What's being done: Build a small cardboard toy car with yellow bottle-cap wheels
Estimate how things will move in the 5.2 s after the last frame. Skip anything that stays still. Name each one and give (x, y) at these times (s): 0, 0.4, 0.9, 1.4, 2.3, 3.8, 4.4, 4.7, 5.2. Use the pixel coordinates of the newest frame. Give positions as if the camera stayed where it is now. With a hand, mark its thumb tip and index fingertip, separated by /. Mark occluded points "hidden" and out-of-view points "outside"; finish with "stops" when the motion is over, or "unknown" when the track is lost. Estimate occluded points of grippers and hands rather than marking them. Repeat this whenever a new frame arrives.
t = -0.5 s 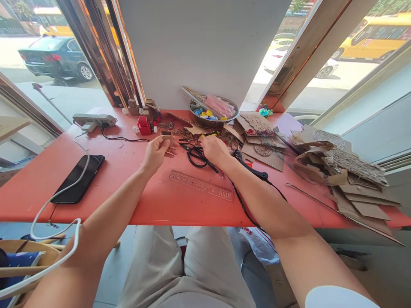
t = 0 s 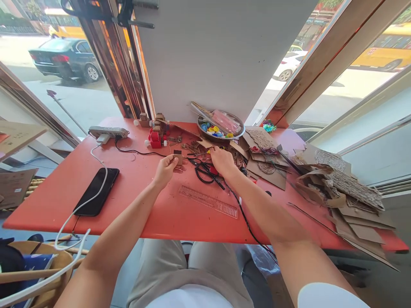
small folded brown cardboard piece: (178, 157) (175, 153) (177, 143) (174, 146) (169, 146) (171, 144) stops
yellow-handled screwdriver: (210, 151) (209, 156) (203, 157) (188, 175) (192, 173) stops
black scissors: (205, 172) (205, 172) (205, 172) (205, 172) (204, 174) (190, 168) stops
left hand: (184, 156)/(182, 158) (179, 155)/(180, 154) (179, 145)/(180, 143) (177, 149)/(177, 150) (172, 148)/(172, 146) (176, 145)/(177, 146) stops
right hand: (213, 153)/(207, 153) (214, 157)/(207, 157) (201, 162)/(197, 158) (185, 180)/(185, 178) (201, 175)/(199, 169) (191, 172)/(185, 162) (192, 171)/(187, 164) stops

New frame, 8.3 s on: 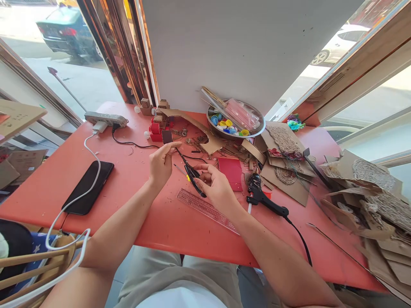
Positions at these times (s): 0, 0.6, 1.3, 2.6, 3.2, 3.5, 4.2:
small folded brown cardboard piece: (169, 139) (185, 156) (201, 160) (175, 140) stops
black scissors: (191, 173) (223, 161) (225, 162) (192, 171) stops
left hand: (174, 144)/(181, 146) (178, 145)/(183, 147) (200, 163)/(201, 158) (181, 145)/(182, 148) (179, 145)/(182, 147) (177, 144)/(183, 148) (180, 146)/(185, 146)
right hand: (186, 177)/(189, 171) (197, 166)/(212, 169) (198, 165)/(213, 170) (189, 177)/(189, 183) (190, 178)/(191, 180) (186, 173)/(184, 187) (186, 178)/(189, 188)

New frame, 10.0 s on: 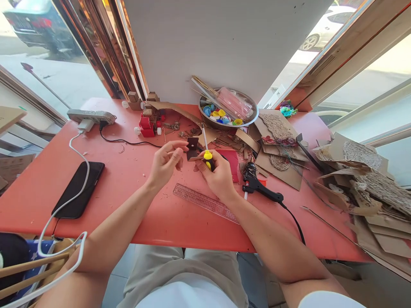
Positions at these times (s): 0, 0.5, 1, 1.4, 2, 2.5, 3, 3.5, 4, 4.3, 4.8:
small folded brown cardboard piece: (193, 149) (175, 137) (166, 135) (168, 135) (166, 134) (182, 145) (183, 146) (175, 139) (177, 139) (179, 141) (183, 145)
yellow-handled screwdriver: (207, 156) (194, 161) (190, 166) (189, 167) (195, 171) (192, 165) (189, 168) (189, 162) stops
left hand: (186, 148)/(188, 146) (179, 141)/(182, 141) (176, 142)/(180, 140) (177, 142)/(181, 139) (177, 143)/(183, 140) (189, 154)/(195, 153) (184, 157)/(196, 157) (184, 150)/(193, 149) (185, 151)/(195, 152) (184, 153)/(194, 153) (189, 155)/(196, 158)
right hand: (190, 157)/(200, 160) (190, 164)/(187, 161) (185, 169)/(181, 172) (184, 169)/(181, 171) (186, 163)/(177, 173) (187, 165)/(181, 169) (183, 171)/(178, 167) (184, 165)/(181, 161) (183, 165)/(179, 162) (182, 166)/(176, 163) (182, 169)/(179, 166)

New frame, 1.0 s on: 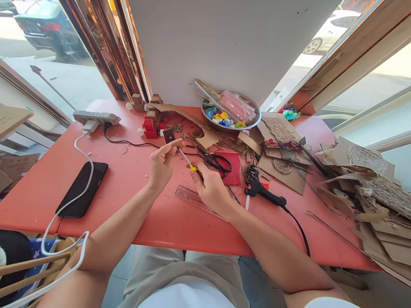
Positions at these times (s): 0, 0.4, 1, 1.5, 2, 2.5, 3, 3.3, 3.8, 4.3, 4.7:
small folded brown cardboard piece: (170, 137) (171, 137) (170, 136) (185, 147) (186, 148) (178, 141) (180, 141) (182, 143) (186, 147) (163, 135) (165, 136)
left hand: (179, 144)/(183, 142) (180, 144)/(184, 141) (180, 145)/(186, 142) (192, 156)/(198, 155) (186, 159)/(198, 160) (187, 152)/(196, 151) (188, 153)/(197, 154) (187, 155)/(196, 156) (192, 157)/(198, 160) (167, 136)/(173, 138) (163, 131)/(166, 136)
right hand: (187, 170)/(184, 174) (186, 171)/(183, 172) (188, 165)/(179, 174) (189, 167)/(183, 171) (185, 173)/(180, 169) (187, 166)/(183, 163) (185, 167)/(181, 164) (184, 168)/(179, 165) (184, 171)/(181, 168) (186, 174)/(184, 171) (192, 177)/(190, 170)

